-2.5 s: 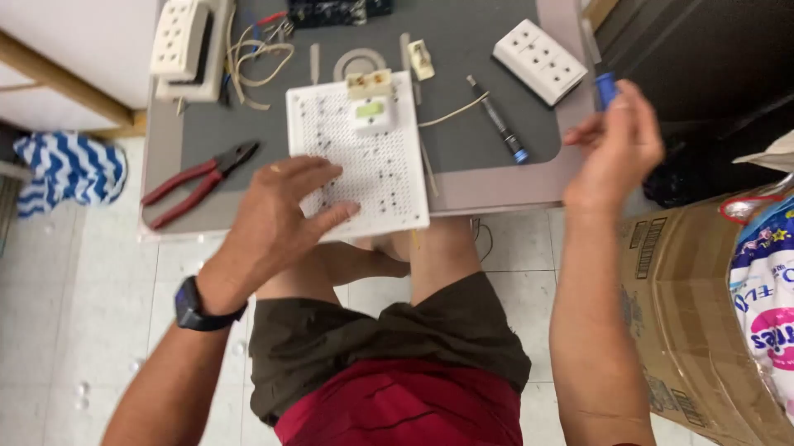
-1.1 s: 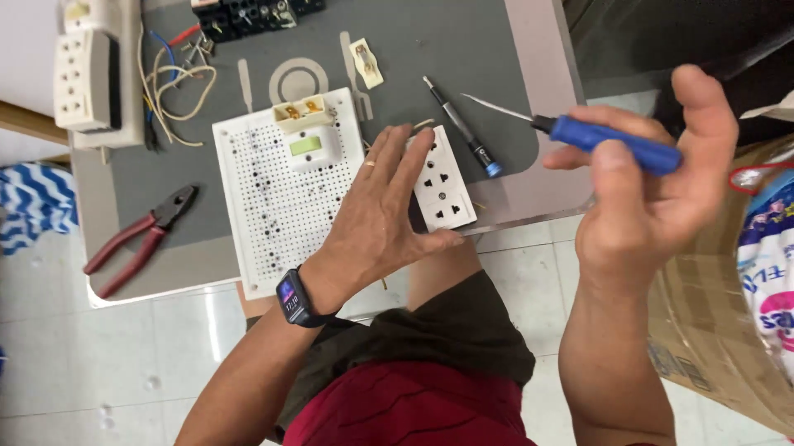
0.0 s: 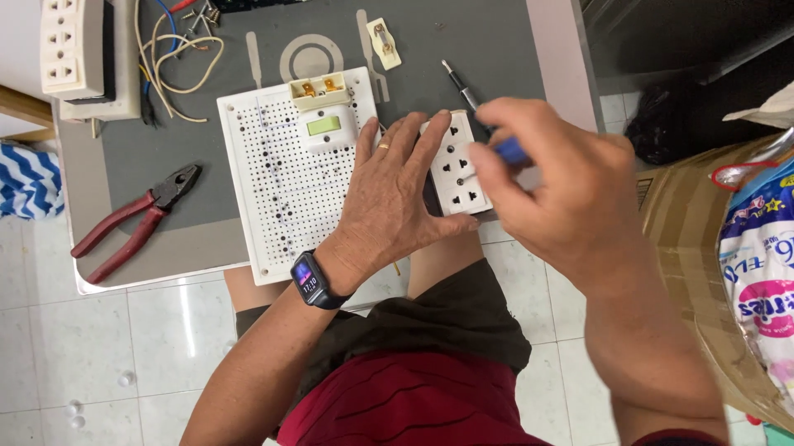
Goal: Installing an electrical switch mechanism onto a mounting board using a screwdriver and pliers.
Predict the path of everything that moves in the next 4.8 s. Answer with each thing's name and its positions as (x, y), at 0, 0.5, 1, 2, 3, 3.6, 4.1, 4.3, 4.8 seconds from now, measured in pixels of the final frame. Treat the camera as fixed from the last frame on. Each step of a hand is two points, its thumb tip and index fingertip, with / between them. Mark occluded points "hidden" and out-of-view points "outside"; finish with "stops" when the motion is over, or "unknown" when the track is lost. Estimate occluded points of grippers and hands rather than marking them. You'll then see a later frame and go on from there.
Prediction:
blue-handled screwdriver: (509, 154) (479, 168) (479, 159) (481, 141) (491, 156) (482, 146) (636, 68) (609, 78) (587, 86)
white socket cover: (457, 164) (457, 173) (460, 177) (455, 161) (452, 166) (446, 159) (437, 81) (438, 2) (439, 20)
left hand: (479, 225)/(444, 115) (478, 219)/(443, 124) (478, 220)/(440, 145) (475, 217)/(440, 113) (478, 208)/(448, 113) (471, 201)/(443, 104) (462, 136)/(421, 39) (463, 46)/outside (473, 145)/(452, 63)
right hand: (478, 138)/(485, 120) (478, 164)/(444, 140) (419, 124)/(386, 110) (465, 124)/(446, 106) (495, 148)/(431, 109) (481, 138)/(439, 105) (627, 54)/outside (628, 66)/(647, 37) (605, 83)/(622, 59)

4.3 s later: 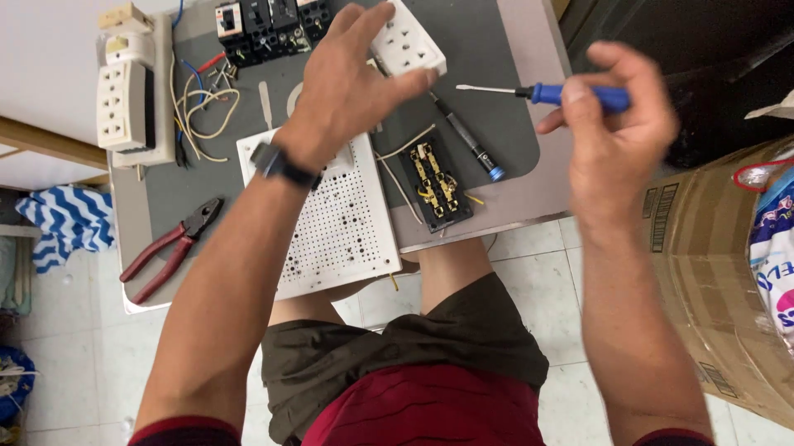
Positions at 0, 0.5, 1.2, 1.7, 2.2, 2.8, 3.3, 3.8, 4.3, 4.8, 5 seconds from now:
blue-handled screwdriver: (552, 94) (549, 102) (486, 133) stops
white socket cover: (406, 41) (409, 72) stops
black socket base with brass contacts: (434, 181) (434, 181) (442, 190) (426, 182) (457, 182) (291, 213) (286, 216) (293, 201) (288, 208) (285, 203) (289, 200)
left hand: (430, 76)/(391, 10) (440, 163)/(416, 93) (455, 237)/(447, 147) (459, 235)/(435, 124) (468, 292)/(422, 118) (276, 291)/(260, 136) (246, 285)/(277, 148) (281, 270)/(267, 136) (294, 273)/(249, 138) (294, 263)/(243, 138) (301, 255)/(250, 137)
right hand: (575, 81)/(591, 54) (571, 96)/(585, 73) (532, 124)/(525, 107) (445, 199)/(450, 163) (499, 233)/(531, 157) (354, 228)/(339, 206) (312, 263)/(322, 243) (337, 216)/(340, 225) (340, 247)/(335, 250) (348, 226)/(350, 229) (352, 222)/(353, 220)

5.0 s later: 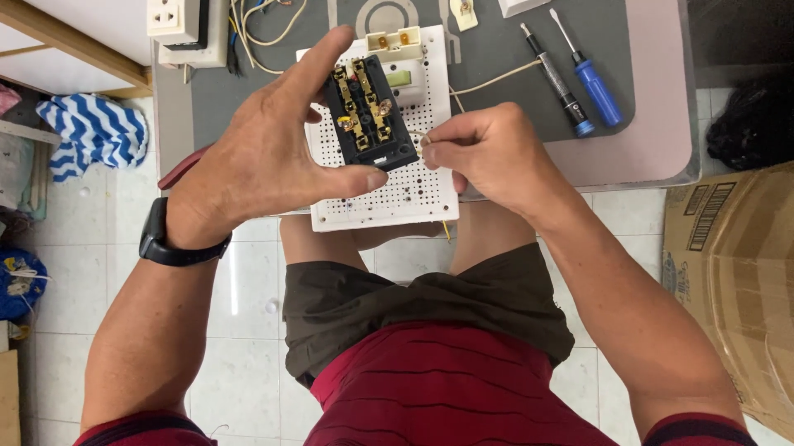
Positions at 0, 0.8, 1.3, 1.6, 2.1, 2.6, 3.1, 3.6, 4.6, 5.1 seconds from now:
black socket base with brass contacts: (370, 113) (372, 130) (438, 139) (442, 124) (450, 127) (449, 131) (433, 142) (394, 152) (425, 230) (435, 243)
white perforated mounting board with switch: (378, 131) (378, 131) (378, 131) (378, 131) (378, 131) (378, 131) (378, 131) (378, 131) (406, 191) (400, 192)
left hand: (377, 176)/(347, 24) (377, 193)/(351, 43) (451, 184)/(432, 37) (375, 125)/(360, 92) (406, 148)/(414, 157) (400, 150)/(403, 165) (376, 146)/(363, 110) (421, 222)/(405, 71) (427, 304)/(457, 174) (445, 313)/(460, 190)
right hand: (424, 154)/(423, 153) (423, 158)/(421, 142) (443, 147)/(428, 110) (431, 136)/(456, 90) (451, 124)/(459, 100) (462, 126)/(457, 105) (441, 137)/(431, 128) (472, 207)/(471, 216) (443, 278)/(438, 271) (441, 246)/(441, 242)

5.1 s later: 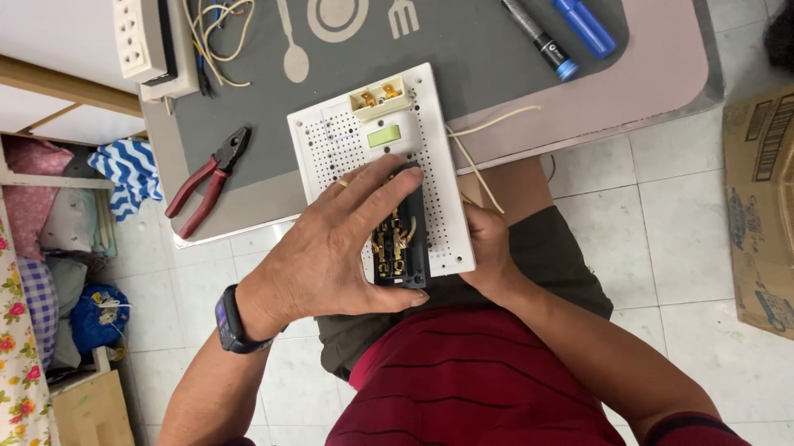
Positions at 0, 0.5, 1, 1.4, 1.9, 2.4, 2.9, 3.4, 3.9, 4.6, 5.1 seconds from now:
black socket base with brass contacts: (399, 232) (425, 207) (409, 203) (395, 201) (382, 200) (389, 201) (391, 199) (381, 199) (384, 201) (396, 201) (393, 198)
white perforated mounting board with switch: (382, 181) (378, 176) (371, 176) (369, 177) (363, 174) (358, 168) (360, 169) (380, 175) (373, 176) (358, 165) (354, 166)
left hand: (425, 302)/(414, 172) (446, 272)/(422, 187) (467, 244)/(425, 182) (443, 246)/(411, 179) (424, 255)/(388, 171) (425, 254)/(391, 184) (417, 240)/(392, 189) (397, 238)/(383, 206) (401, 244)/(384, 212) (413, 250)/(385, 202) (407, 247)/(376, 197)
right hand: (430, 229)/(432, 225) (431, 241)/(440, 221) (425, 241)/(428, 241) (435, 222)/(412, 225) (428, 243)/(416, 249) (439, 231)/(425, 218) (440, 228)/(429, 217) (460, 226)/(449, 209) (454, 225)/(445, 210) (440, 220)/(427, 222) (439, 218)/(424, 222)

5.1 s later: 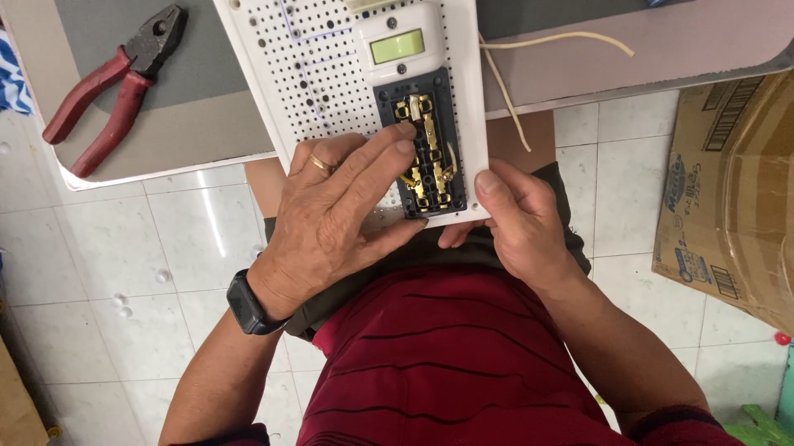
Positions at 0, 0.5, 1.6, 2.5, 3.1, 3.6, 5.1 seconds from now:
black socket base with brass contacts: (422, 145) (423, 145) (424, 156) (427, 161) (419, 143) (424, 156) (426, 144)
left hand: (428, 210)/(406, 143) (438, 221)/(427, 152) (426, 233)/(416, 165) (439, 236)/(427, 187) (426, 216)/(413, 170) (431, 225)/(418, 183) (436, 217)/(428, 167)
right hand: (479, 177)/(445, 178) (481, 176)/(447, 180) (483, 166)/(472, 200) (480, 169)/(447, 167) (477, 176)/(445, 176) (481, 177)/(451, 189) (477, 171)/(448, 183)

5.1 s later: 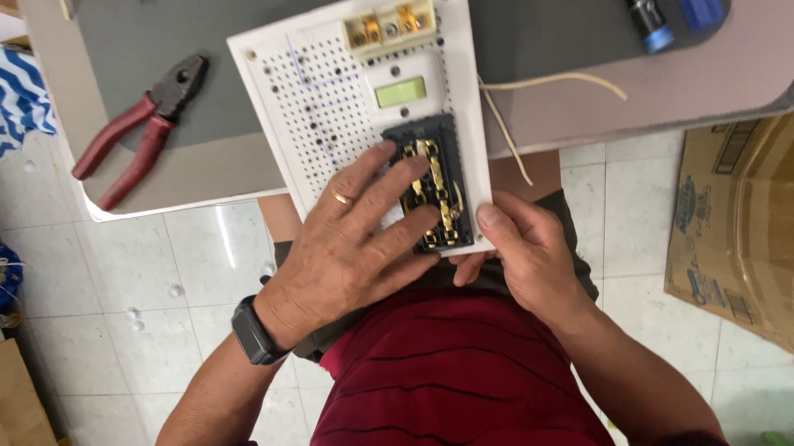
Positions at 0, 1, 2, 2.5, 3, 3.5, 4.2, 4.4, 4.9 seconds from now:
black socket base with brass contacts: (431, 185) (417, 188) (428, 182) (426, 183) (419, 186) (412, 186) (407, 185) (408, 187) (414, 192)
white perforated mounting board with switch: (370, 136) (380, 144) (372, 137) (377, 133) (384, 141) (387, 148) (380, 145) (381, 145) (374, 147)
left hand: (440, 253)/(432, 208) (430, 246)/(419, 210) (441, 241)/(432, 207) (442, 237)/(432, 209) (436, 243)/(425, 208) (421, 237)/(418, 214) (437, 232)/(414, 208) (421, 236)/(415, 212) (417, 240)/(410, 225)
right hand: (480, 209)/(453, 217) (469, 226)/(456, 200) (469, 239)/(455, 202) (467, 240)/(454, 197) (468, 240)/(458, 195) (466, 240)/(458, 193) (466, 236)/(457, 193) (464, 236)/(455, 195) (470, 218)/(450, 199)

